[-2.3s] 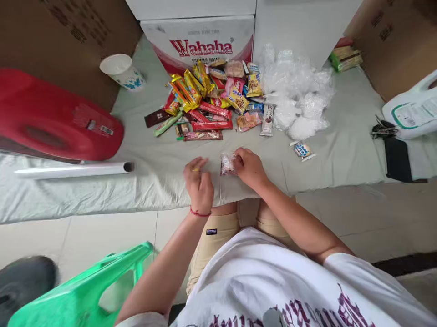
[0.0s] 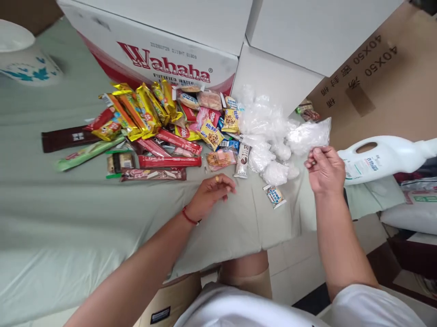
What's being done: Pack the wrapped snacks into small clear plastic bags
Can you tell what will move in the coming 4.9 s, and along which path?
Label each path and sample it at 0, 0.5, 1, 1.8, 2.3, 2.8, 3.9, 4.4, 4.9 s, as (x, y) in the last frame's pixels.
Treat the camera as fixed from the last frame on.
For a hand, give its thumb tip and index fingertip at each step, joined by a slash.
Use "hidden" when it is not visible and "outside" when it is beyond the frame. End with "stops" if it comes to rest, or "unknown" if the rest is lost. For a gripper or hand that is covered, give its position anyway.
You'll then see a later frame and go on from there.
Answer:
clear plastic wrap sheet: (309, 136) (222, 168) (231, 175) (239, 184) (248, 192) (248, 196) (224, 231) stops
crumpled clear plastic wrap: (276, 173) (257, 166) (256, 159) (260, 158) stops
left hand: (235, 188)/(234, 189) (229, 178)/(225, 175) (230, 179)/(229, 176) (232, 186)/(228, 186) (224, 186)/(222, 184) (223, 193)/(220, 192) (204, 212)/(198, 233) (199, 226)/(191, 229) (206, 222)/(206, 227)
right hand: (312, 150)/(316, 153) (262, 180)/(266, 184) (248, 183)/(246, 161) (241, 189)/(243, 187) (266, 198)/(270, 193) (268, 192)/(265, 191) (258, 235)/(252, 233) (243, 226)/(242, 224) (248, 221)/(245, 220)

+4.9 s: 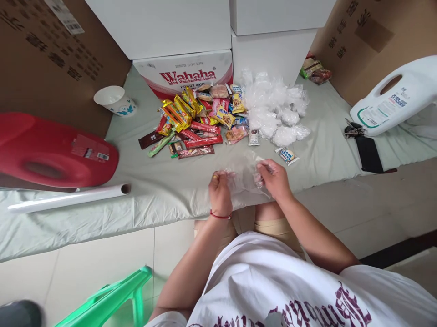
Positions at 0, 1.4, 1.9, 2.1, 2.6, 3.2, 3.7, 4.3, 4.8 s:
clear plastic wrap sheet: (244, 177) (241, 177) (241, 181) (238, 180) (231, 177) (243, 185) (245, 180) (236, 180) (229, 181)
left hand: (228, 170)/(230, 176) (218, 168)/(225, 168) (217, 168)/(227, 176) (215, 161)/(218, 171) (188, 163)/(191, 166) (229, 179)/(235, 180) (213, 167)/(214, 158) (216, 188)/(219, 175) (206, 185)/(212, 178)
right hand: (257, 165)/(257, 169) (240, 158)/(238, 151) (231, 167)/(228, 169) (235, 168)/(231, 170) (253, 209)/(248, 212) (250, 164)/(259, 150) (278, 180)/(279, 175) (240, 168)/(235, 158) (210, 130)/(210, 129)

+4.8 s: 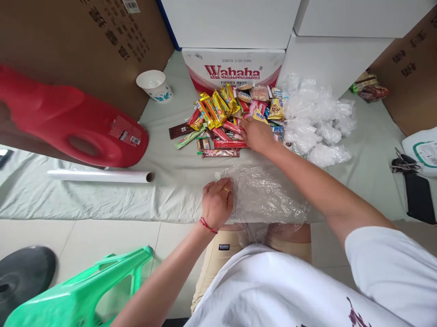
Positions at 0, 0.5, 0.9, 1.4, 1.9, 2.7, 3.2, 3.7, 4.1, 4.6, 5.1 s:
bunch of red snack bars: (229, 137) (223, 141) (226, 134) (243, 138) (250, 180) (256, 179) (252, 181) (261, 178) (250, 188) stops
single red snack bar: (195, 116) (195, 116) (195, 116) (195, 116) (195, 116) (195, 116) (195, 116) (195, 116) (195, 116) (195, 116) (219, 143)
left hand: (228, 191)/(234, 183) (229, 191)/(233, 177) (228, 191)/(233, 178) (234, 194)/(233, 176) (230, 192)/(235, 175) (233, 192)/(234, 171) (236, 193)/(234, 170) (236, 203)/(233, 170) (236, 204)/(233, 170) (235, 195)/(233, 171) (236, 198)/(233, 172)
right hand: (243, 133)/(242, 131) (238, 143)/(236, 138) (234, 140)/(237, 136) (249, 150)/(249, 144) (255, 192)/(247, 176) (262, 184)/(258, 177) (254, 188)/(250, 176) (265, 186)/(260, 180) (254, 193)/(248, 184) (232, 164)/(232, 160) (190, 117)/(191, 118)

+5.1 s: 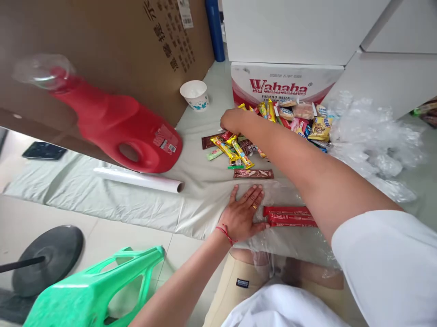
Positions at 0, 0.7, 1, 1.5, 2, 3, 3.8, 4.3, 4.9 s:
clear plastic wrap sheet: (287, 227) (287, 227) (287, 227) (287, 227) (287, 220) (284, 206) (301, 210) stops
bunch of red snack bars: (290, 217) (290, 217) (290, 217) (290, 217) (290, 217) (295, 215) (305, 217) (309, 219) (308, 220)
single red snack bar: (251, 149) (275, 192) (268, 198) (289, 204) (291, 201) (287, 201) (304, 208) stops
left hand: (267, 224)/(264, 192) (267, 220)/(265, 191) (266, 219)/(265, 191) (257, 213)/(259, 188) (257, 255)/(264, 252) (261, 203)/(248, 185) (286, 211)/(284, 198) (286, 212)/(286, 197) (303, 220)/(289, 198)
right hand: (224, 127)/(225, 128) (284, 199)/(282, 201) (273, 227)/(262, 205) (318, 248)/(306, 217) (332, 261)/(319, 253) (281, 189)/(276, 187) (296, 239)/(290, 241) (337, 226)/(327, 224) (329, 219)/(326, 218)

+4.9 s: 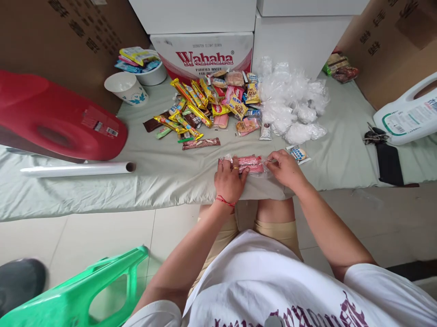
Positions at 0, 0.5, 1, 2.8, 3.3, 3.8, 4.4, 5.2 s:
clear plastic wrap sheet: (250, 165) (236, 166) (242, 163) (345, 110) (341, 94) (338, 77) stops
bunch of red snack bars: (250, 168) (236, 169) (241, 165) (344, 110) (341, 95) (338, 78) stops
single red snack bar: (249, 161) (232, 162) (241, 160) (345, 107) (341, 91) (337, 75) stops
clear plastic wrap sheet: (317, 131) (317, 131) (317, 131) (317, 131) (317, 131) (317, 131) (340, 118) (245, 171)
left hand: (247, 169)/(236, 157) (238, 178)/(234, 159) (227, 182)/(229, 161) unknown
right hand: (266, 163)/(266, 165) (237, 161)/(237, 163) (232, 175)/(228, 160) (354, 94)/(354, 92) unknown

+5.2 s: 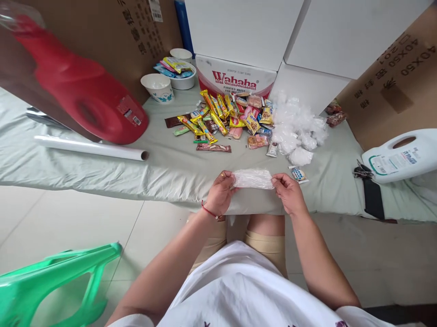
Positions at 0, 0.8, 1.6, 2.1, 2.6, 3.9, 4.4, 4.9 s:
clear plastic wrap sheet: (253, 179) (250, 171) (249, 180) (249, 172) (248, 182) (240, 189) (239, 178) (246, 182)
left hand: (237, 176)/(231, 178) (244, 182)/(242, 184) (233, 171)/(227, 171) unknown
right hand: (271, 179)/(272, 180) (249, 183)/(249, 183) (265, 183)/(264, 184) (283, 186)/(284, 185) (277, 181)/(277, 182) (276, 162)/(278, 163) (246, 197)/(238, 188) (258, 146)/(253, 139)

